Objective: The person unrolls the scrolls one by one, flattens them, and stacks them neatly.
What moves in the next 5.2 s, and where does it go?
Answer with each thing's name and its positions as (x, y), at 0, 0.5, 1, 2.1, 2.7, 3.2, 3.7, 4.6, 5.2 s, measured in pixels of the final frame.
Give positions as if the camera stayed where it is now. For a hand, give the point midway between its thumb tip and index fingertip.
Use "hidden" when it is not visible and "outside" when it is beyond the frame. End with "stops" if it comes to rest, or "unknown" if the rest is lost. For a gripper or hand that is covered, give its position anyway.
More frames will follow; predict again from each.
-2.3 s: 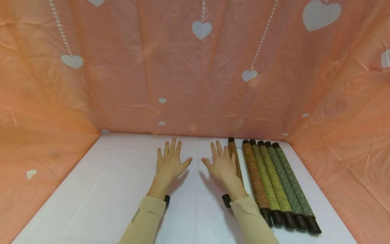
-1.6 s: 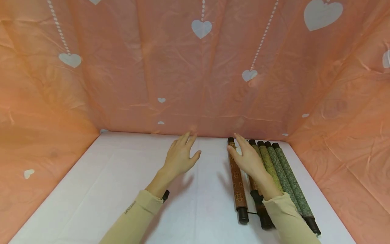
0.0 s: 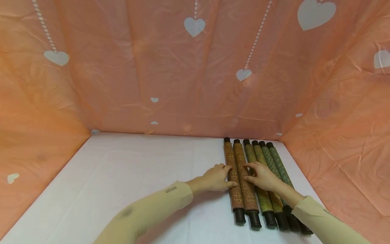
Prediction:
brown patterned scroll: (238, 176) (237, 176) (228, 176) (184, 185) stops
left hand: (232, 176) (233, 175) (224, 174) (178, 185) (176, 189) (180, 186) (178, 186) (175, 189) (170, 190)
right hand: (242, 172) (238, 171) (231, 171) (186, 180) (184, 184) (184, 185) (188, 183) (191, 184) (198, 184)

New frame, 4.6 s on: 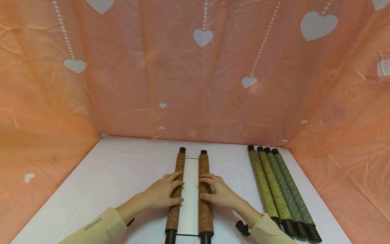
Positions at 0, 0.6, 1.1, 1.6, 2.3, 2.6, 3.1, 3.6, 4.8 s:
left hand: (181, 192) (176, 192) (171, 189) (171, 192) (162, 190) (159, 189) (158, 190) (153, 188) (143, 188)
right hand: (197, 187) (204, 187) (210, 186) (213, 186) (221, 187) (224, 185) (226, 186) (233, 187) (239, 191)

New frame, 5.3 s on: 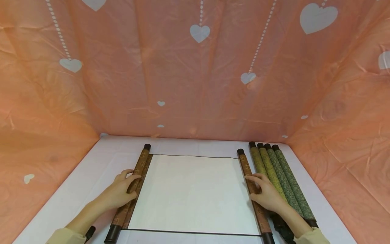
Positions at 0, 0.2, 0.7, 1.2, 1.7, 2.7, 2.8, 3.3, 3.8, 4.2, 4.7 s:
brown patterned scroll: (193, 189) (192, 189) (191, 189) (189, 189) (186, 188) (186, 182) (186, 180) (188, 172) stops
left hand: (136, 185) (135, 185) (132, 186) (125, 185) (123, 185) (123, 175) (124, 173) (128, 166) (127, 166) (128, 168) (129, 170)
right hand: (245, 186) (245, 187) (244, 189) (246, 187) (244, 188) (247, 179) (246, 176) (244, 169) (240, 169) (239, 170) (240, 174)

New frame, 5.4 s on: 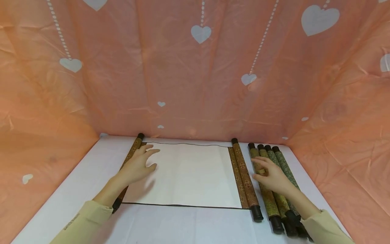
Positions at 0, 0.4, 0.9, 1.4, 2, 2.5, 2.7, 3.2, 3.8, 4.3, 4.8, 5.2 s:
yellow-green patterned scroll: (268, 182) (268, 182) (268, 182) (268, 182) (265, 181) (265, 181) (265, 181) (266, 181) (264, 169) (239, 155) (202, 161) (197, 165)
left hand: (155, 158) (190, 155) (232, 165) (253, 179) (261, 186) (263, 188) (264, 188) (265, 187) (262, 176) (231, 167) (198, 157) (194, 157)
right hand: (250, 167) (268, 168) (275, 182) (273, 187) (268, 187) (268, 188) (268, 188) (268, 188) (268, 176) (245, 166) (207, 171) (201, 171)

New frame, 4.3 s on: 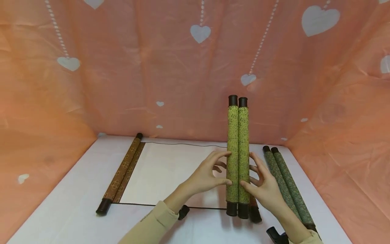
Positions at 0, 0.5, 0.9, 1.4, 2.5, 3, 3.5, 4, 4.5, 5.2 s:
yellow-green patterned scroll: (238, 156) (201, 162) (196, 165) (198, 167) stops
left hand: (230, 167) (196, 157) (192, 158) (191, 158) (190, 158) (182, 155) (179, 154) (181, 154) (176, 152) (176, 153)
right hand: (243, 167) (205, 171) (199, 172) (204, 168) (205, 166) (213, 164) (220, 162) (217, 161) (224, 160) (225, 159)

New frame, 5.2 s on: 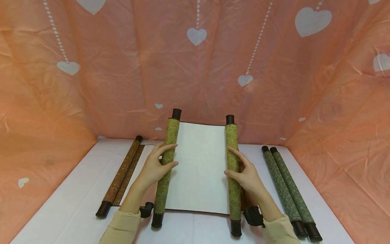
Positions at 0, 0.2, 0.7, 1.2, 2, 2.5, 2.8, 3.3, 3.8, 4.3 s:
left hand: (175, 154) (173, 153) (170, 152) (171, 153) (162, 151) (162, 150) (161, 149) (158, 149) (160, 151) (156, 149)
right hand: (224, 159) (226, 159) (230, 159) (229, 159) (238, 156) (236, 157) (239, 156) (243, 153) (240, 157) (247, 156)

